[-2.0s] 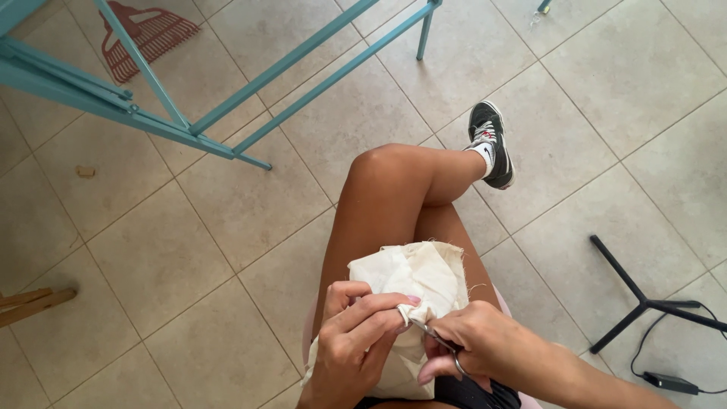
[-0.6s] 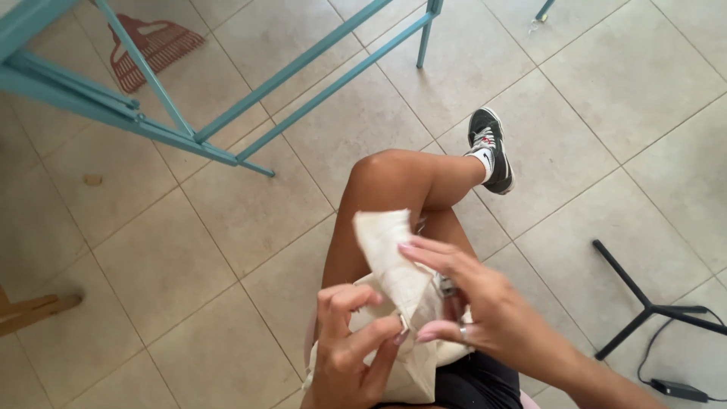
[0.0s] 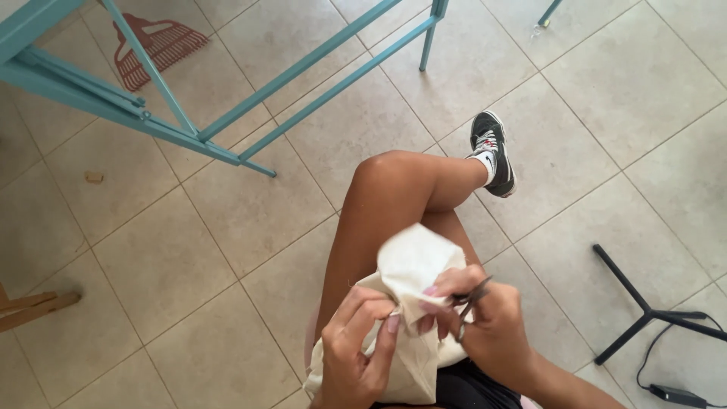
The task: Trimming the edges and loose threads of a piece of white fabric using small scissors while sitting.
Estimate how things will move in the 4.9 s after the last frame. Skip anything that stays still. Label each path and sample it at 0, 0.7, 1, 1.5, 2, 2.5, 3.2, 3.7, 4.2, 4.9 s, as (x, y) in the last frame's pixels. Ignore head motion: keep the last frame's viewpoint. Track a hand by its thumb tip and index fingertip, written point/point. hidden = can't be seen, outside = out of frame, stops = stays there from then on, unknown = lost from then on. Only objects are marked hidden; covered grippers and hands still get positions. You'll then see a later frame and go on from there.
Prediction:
white fabric piece: (407, 301) (411, 307) (406, 299) (404, 298) (396, 316) (407, 300) stops
small metal scissors: (468, 302) (472, 336) (457, 338) (472, 323) (433, 299) (441, 341) stops
left hand: (395, 318)/(400, 319) (390, 312)/(400, 314) (397, 321)/(400, 323) (391, 328)/(396, 332) (399, 316)/(400, 330) (394, 314)/(400, 326) (398, 317)/(406, 326) (397, 320)/(406, 329) (405, 324)/(412, 331) (404, 328)/(410, 334)
right hand: (426, 306)/(436, 297) (432, 316)/(440, 307) (421, 317)/(424, 312) (429, 314)/(439, 308) (403, 305)/(407, 272) (427, 382)/(461, 350) (426, 372)/(459, 346) (429, 392)/(463, 357) (430, 382)/(458, 349) (424, 385)/(452, 350)

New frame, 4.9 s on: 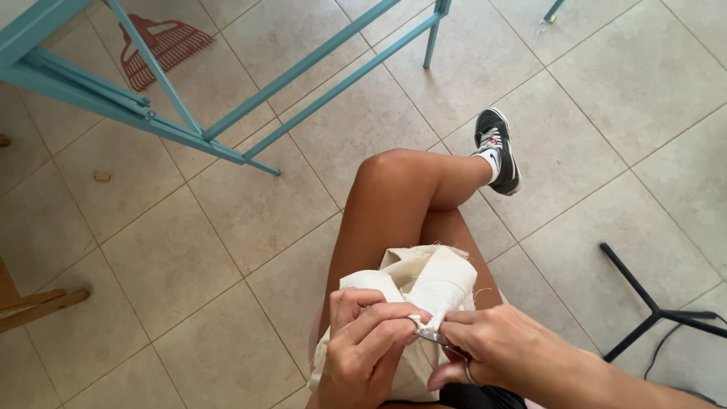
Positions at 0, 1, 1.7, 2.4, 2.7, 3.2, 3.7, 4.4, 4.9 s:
white fabric piece: (416, 300) (408, 319) (401, 304) (398, 321) (412, 309) (417, 308) stops
small metal scissors: (445, 343) (466, 309) (454, 334) (431, 297) (478, 357) (445, 353) stops
left hand: (407, 329)/(414, 334) (377, 319)/(385, 319) (392, 326)/(397, 331) (408, 343)/(400, 352) (394, 327)/(395, 340) (402, 330)/(401, 341) (410, 339)/(405, 342) (410, 342)/(406, 346) (413, 343)/(402, 349)
right hand: (428, 385)/(456, 350) (414, 317)/(426, 308) (407, 342)/(417, 311) (406, 310)/(402, 294) (447, 360)/(466, 350) (432, 401)/(460, 372) outside/(458, 384) (429, 405)/(450, 376) (427, 394)/(448, 368)

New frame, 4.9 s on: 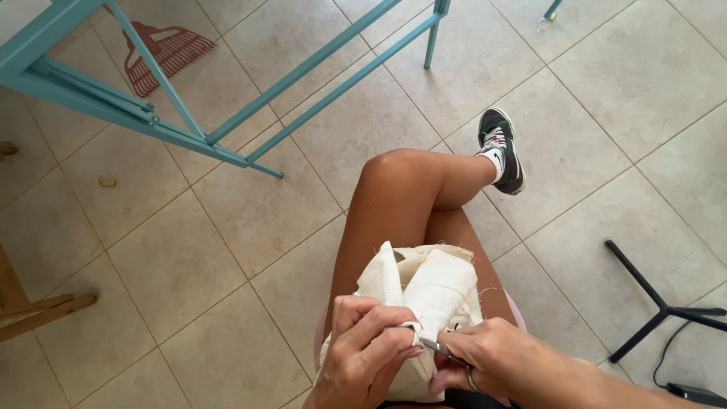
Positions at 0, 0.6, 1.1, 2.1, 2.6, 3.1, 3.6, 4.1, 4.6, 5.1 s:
white fabric piece: (423, 307) (404, 303) (388, 318) (405, 328) (392, 320) (397, 316) (399, 315) (406, 301) stops
small metal scissors: (448, 352) (458, 338) (528, 287) (465, 287) (434, 349) (439, 345) (460, 277) (456, 347) (453, 340) (456, 340)
left hand: (415, 342)/(405, 348) (409, 346)/(407, 348) (334, 330)/(337, 344) (376, 286)/(379, 313) (362, 266)/(380, 271) (388, 311)/(378, 330) (416, 345)/(413, 336) (409, 330)/(396, 310) (409, 332)/(399, 310) (416, 338)/(405, 322)
right hand: (431, 394)/(452, 367) (419, 365)/(416, 320) (473, 280)/(480, 281) (417, 290)/(423, 283) (400, 343)/(406, 332) (402, 327)/(408, 323) (426, 281)/(427, 254) (443, 389)/(483, 361) (441, 382)/(479, 359) (446, 384)/(483, 358)

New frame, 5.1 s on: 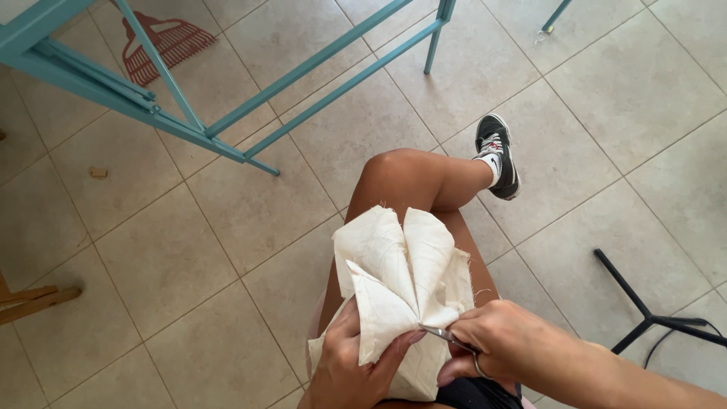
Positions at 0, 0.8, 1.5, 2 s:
small metal scissors: (452, 339) (495, 307) (467, 333) (454, 346)
left hand: (416, 333)/(405, 317) (367, 322)/(377, 319) (418, 323)/(409, 322) (420, 327)/(412, 309)
right hand: (441, 382)/(478, 357) (449, 313)/(453, 307) (460, 378)/(485, 352) (434, 395)/(467, 363)

